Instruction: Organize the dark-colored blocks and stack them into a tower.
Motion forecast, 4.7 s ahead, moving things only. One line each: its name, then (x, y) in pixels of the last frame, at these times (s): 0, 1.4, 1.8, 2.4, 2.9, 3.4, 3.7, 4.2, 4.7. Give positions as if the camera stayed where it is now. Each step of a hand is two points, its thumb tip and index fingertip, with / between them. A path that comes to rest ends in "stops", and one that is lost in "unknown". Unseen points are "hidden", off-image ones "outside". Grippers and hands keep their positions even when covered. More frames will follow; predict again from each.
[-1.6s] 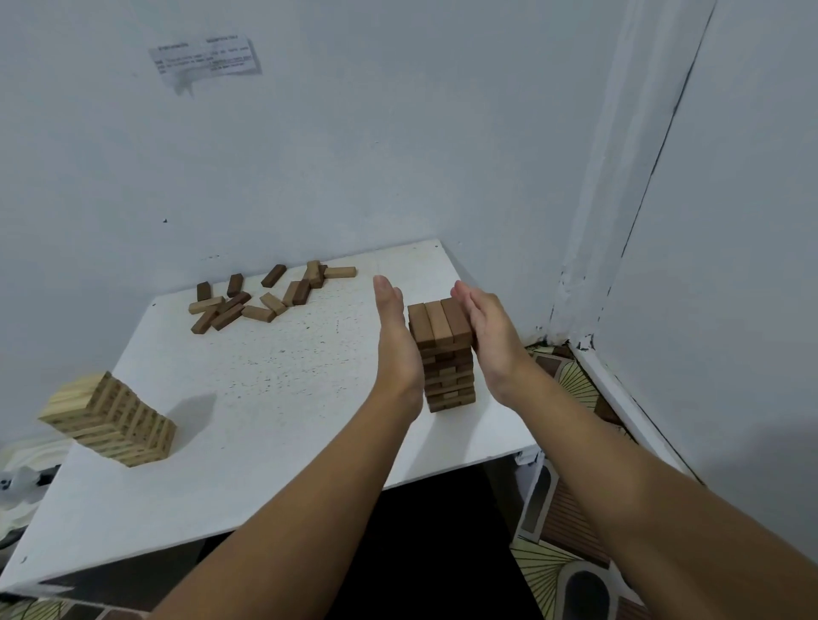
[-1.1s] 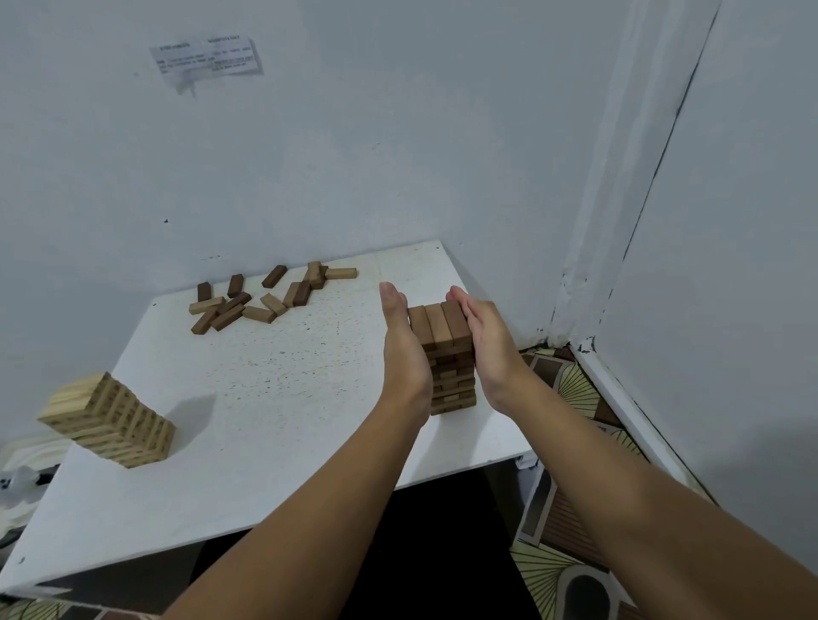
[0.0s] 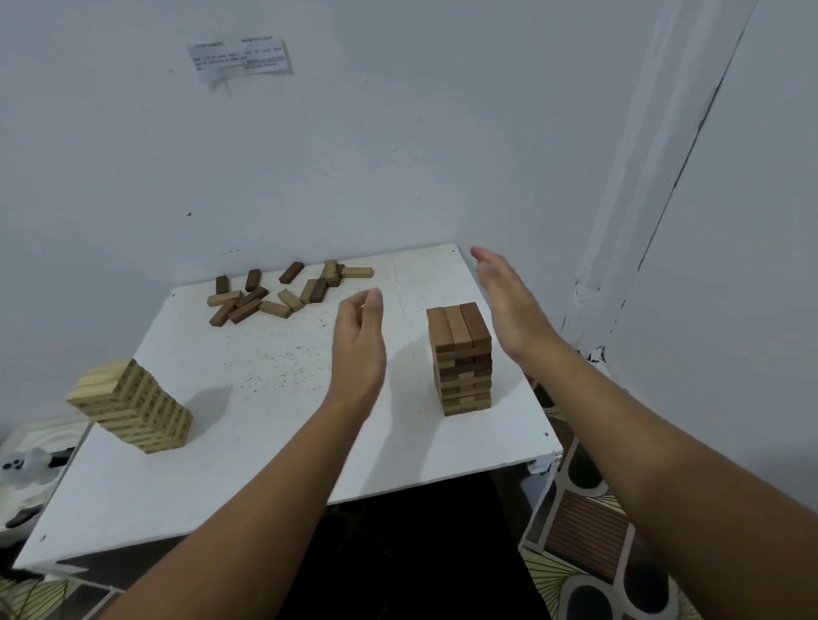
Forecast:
tan wooden block: (358, 272) (343, 279) (348, 287) (345, 313) (326, 371) (326, 411) (330, 411) (327, 419) (316, 427)
dark brown wooden block: (339, 271) (339, 271) (336, 274) (335, 303) (304, 370) (293, 400) (302, 421) (302, 414) (303, 403)
light brown wooden block: (332, 279) hidden (335, 301) (341, 334) (324, 394) (311, 421) stops
left hand: (374, 288)/(378, 291) (322, 292)/(330, 275) (329, 283)/(331, 270) (337, 309)/(335, 317) (311, 379)/(295, 384) (301, 400)/(298, 396) (290, 423)/(295, 408) (325, 435)/(315, 400) (299, 447)/(280, 399)
right hand: (482, 260)/(470, 246) (348, 292)/(346, 276) (351, 298)/(354, 282) (360, 312)/(351, 318) (346, 378)/(336, 382) (315, 421)/(318, 405) (317, 422)/(323, 389) (343, 416)/(333, 387) (337, 423)/(334, 401)

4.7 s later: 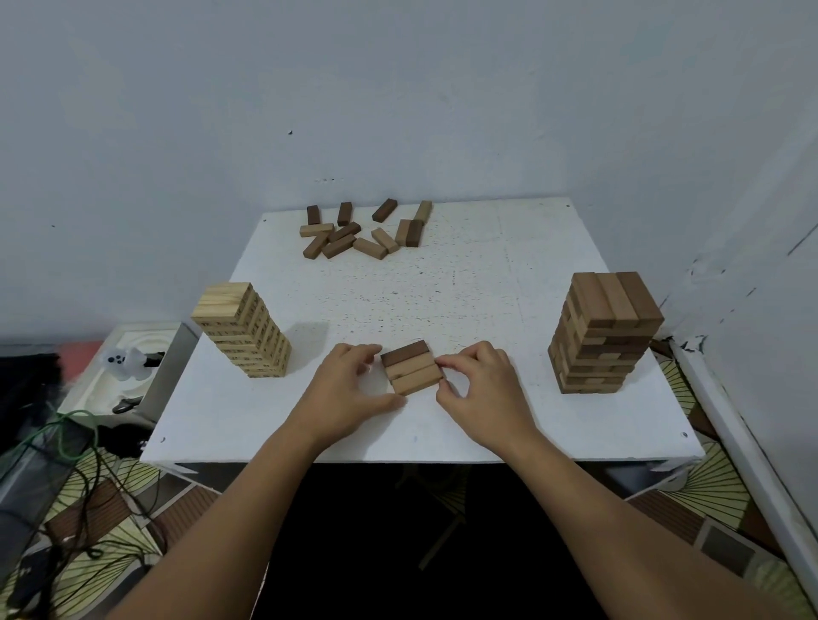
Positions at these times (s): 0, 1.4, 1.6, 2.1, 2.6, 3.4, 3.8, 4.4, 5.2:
tan wooden block: (418, 380) (408, 377) (408, 376) (409, 376) (402, 363) (566, 284) (625, 292) (629, 302) (628, 302)
dark brown wooden block: (405, 353) (405, 348) (405, 347) (406, 348) (401, 333) (557, 250) (612, 261) (613, 270) (605, 271)
light brown wooden block: (412, 366) (406, 362) (406, 361) (407, 362) (401, 348) (563, 266) (620, 276) (624, 285) (620, 284)
left hand: (403, 397)/(381, 344) (386, 390)/(380, 363) (392, 392)/(374, 347) (395, 392)/(388, 338) (391, 376)/(386, 327) (538, 296)/(533, 248) (604, 304)/(588, 261) (603, 313)/(591, 270) (606, 257)/(563, 222)
right hand: (441, 379)/(437, 356) (433, 381)/(433, 348) (433, 380)/(439, 335) (432, 382)/(420, 326) (422, 375)/(413, 321) (603, 293)/(573, 233) (650, 305)/(631, 247) (661, 317)/(632, 259) (671, 262)/(656, 219)

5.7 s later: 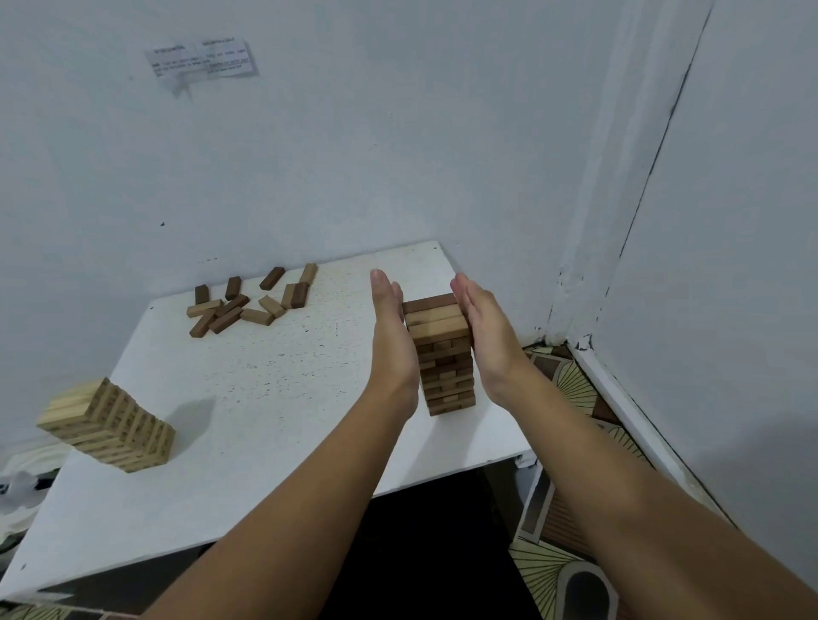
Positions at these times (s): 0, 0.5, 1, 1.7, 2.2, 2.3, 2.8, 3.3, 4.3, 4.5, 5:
medium brown wooden block: (256, 316) (256, 316) (256, 316) (256, 316) (256, 316) (256, 316) (251, 316) (254, 316) (282, 423) stops
tan wooden block: (272, 307) (272, 307) (272, 307) (272, 307) (272, 307) (272, 307) (270, 306) (268, 311) (299, 425) stops
dark brown wooden block: (299, 295) (299, 295) (299, 295) (299, 295) (299, 295) (299, 295) (299, 295) (298, 295) (314, 423) (313, 432) (316, 432)
left hand: (381, 270)/(399, 280) (395, 279)/(433, 288) (393, 270)/(411, 281) (280, 297)/(287, 309) (252, 359)/(247, 346) (249, 353)/(245, 336) (266, 324)/(265, 307) (260, 328)/(274, 312) (295, 445)/(303, 436) (296, 444)/(300, 432) (297, 441)/(291, 423)
right hand: (464, 276)/(450, 275) (465, 279)/(453, 272) (464, 286)/(443, 278) (390, 229)/(392, 212) (285, 355)/(289, 332) (290, 349)/(288, 328) (308, 323)/(286, 296) (306, 323)/(297, 297) (312, 446)/(305, 435) (312, 454)/(306, 430) (314, 455)/(322, 387)

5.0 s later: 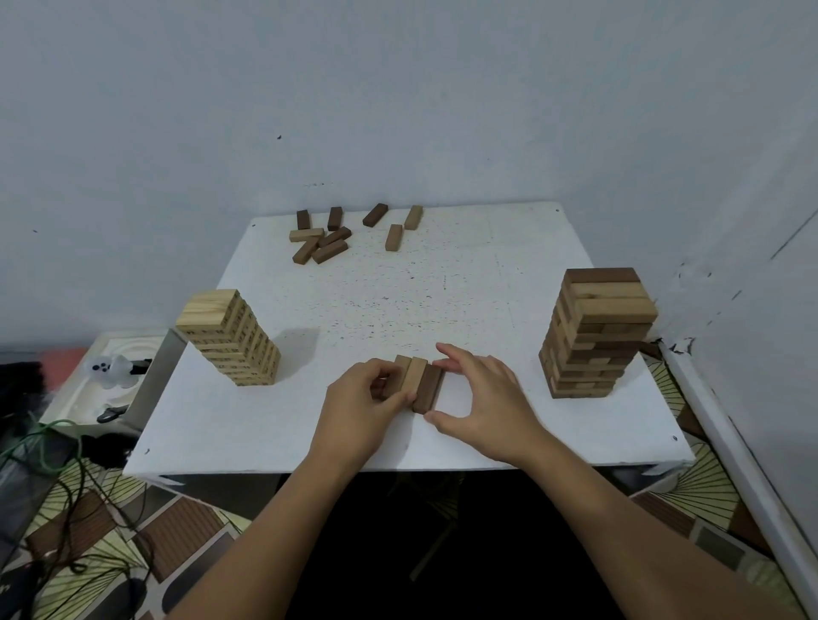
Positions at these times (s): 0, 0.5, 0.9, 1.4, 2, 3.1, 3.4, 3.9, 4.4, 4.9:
medium brown wooden block: (396, 376) (399, 377) (404, 372) (417, 364) (405, 370) (402, 378) (398, 379) (376, 297) (529, 264) (589, 279)
tan wooden block: (413, 380) (417, 379) (417, 378) (419, 378) (418, 377) (418, 381) (414, 381) (396, 297) (554, 263) (613, 279)
dark brown wooden block: (428, 387) (433, 385) (432, 387) (424, 394) (433, 387) (434, 382) (432, 380) (418, 295) (578, 261) (638, 278)
left hand: (410, 393)/(405, 372) (426, 393)/(415, 367) (426, 401)/(412, 351) (407, 413)/(387, 344) (406, 416)/(381, 388) (414, 409)/(418, 361) (413, 409)/(415, 355) (394, 338)/(392, 271) (556, 302)/(543, 241) (613, 309)/(602, 258)
right hand: (429, 411)/(440, 342) (429, 408)/(442, 339) (428, 407)/(444, 340) (442, 401)/(446, 343) (437, 398)/(450, 343) (425, 407)/(427, 350) (421, 405)/(421, 350) (409, 329)/(404, 259) (579, 294)/(555, 228) (626, 309)/(613, 247)

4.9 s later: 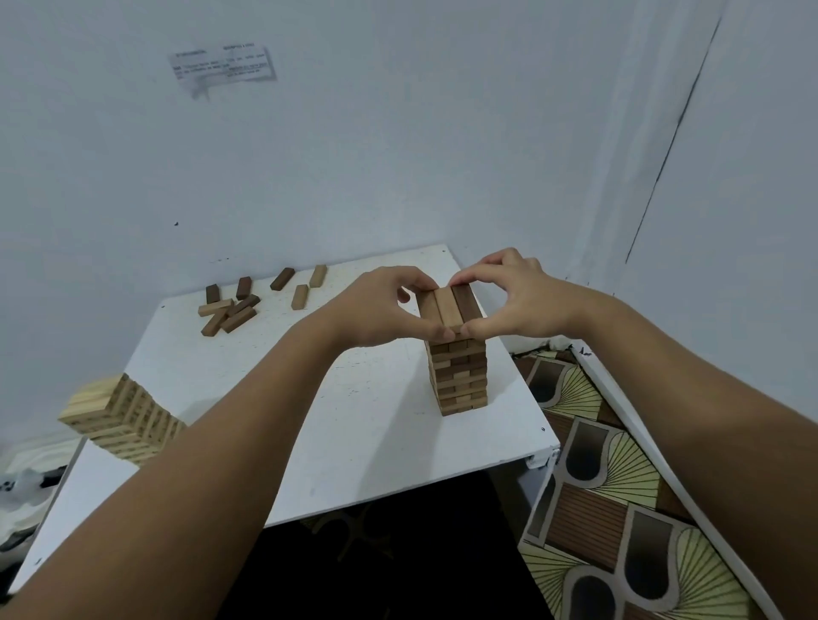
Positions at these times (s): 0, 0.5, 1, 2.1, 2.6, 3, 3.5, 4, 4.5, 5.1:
reddish brown wooden block: (239, 320) (239, 320) (239, 320) (239, 320) (239, 320) (240, 315) (272, 314) (277, 366) (290, 423) (293, 423)
light brown wooden block: (300, 297) (300, 297) (300, 297) (300, 297) (300, 297) (300, 297) (295, 315) (295, 380) (305, 426) (309, 423)
tan wooden block: (318, 276) (318, 276) (318, 276) (318, 276) (318, 276) (316, 273) (312, 291) (309, 347) (327, 415) (331, 423)
left hand: (449, 331)/(440, 291) (436, 343)/(421, 285) (436, 339)/(428, 300) (270, 351)/(266, 341) (255, 349)/(249, 334) (256, 327)/(238, 316) (259, 325)/(272, 310) (278, 377)/(284, 391) (298, 432)/(290, 439) (303, 427)/(295, 409)
right hand: (461, 329)/(447, 281) (467, 334)/(454, 273) (464, 336)/(452, 288) (312, 305)/(302, 285) (305, 359)/(305, 331) (303, 301)/(299, 280) (306, 315)/(291, 301) (308, 374)/(288, 359) (325, 429)/(310, 406) (337, 423)/(335, 385)

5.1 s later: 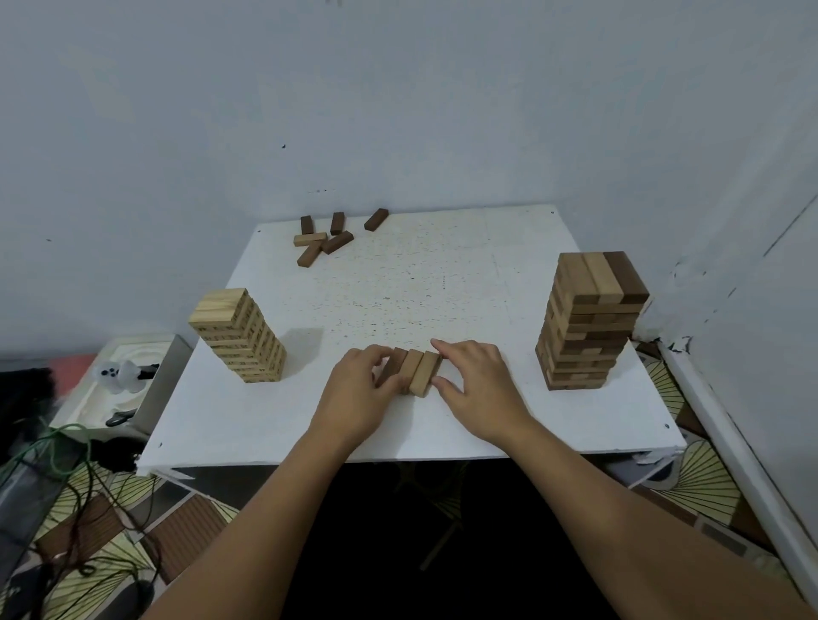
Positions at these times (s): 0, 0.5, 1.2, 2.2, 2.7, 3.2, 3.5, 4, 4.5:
reddish brown wooden block: (392, 367) (397, 364) (402, 360) (405, 358) (405, 357) (405, 357) (405, 357) (406, 357) (389, 315)
light brown wooden block: (408, 369) (408, 370) (407, 374) (409, 372) (409, 371) (409, 371) (409, 371) (410, 371) (392, 329)
tan wooden block: (424, 373) (422, 376) (414, 388) (413, 386) (413, 385) (413, 385) (413, 385) (414, 384) (395, 345)
left hand: (404, 373)/(395, 353) (421, 388)/(393, 368) (397, 405)/(381, 358) (396, 405)/(384, 385) (397, 404)/(379, 379) (397, 404)/(385, 382) (396, 403)/(373, 372) (402, 404)/(393, 352) (380, 361)/(375, 309)
right hand: (435, 375)/(435, 337) (433, 377)/(435, 352) (423, 390)/(431, 363) (421, 394)/(437, 372) (421, 392)/(437, 364) (422, 391)/(436, 358) (421, 390)/(437, 353) (422, 391)/(414, 339) (407, 351)/(401, 302)

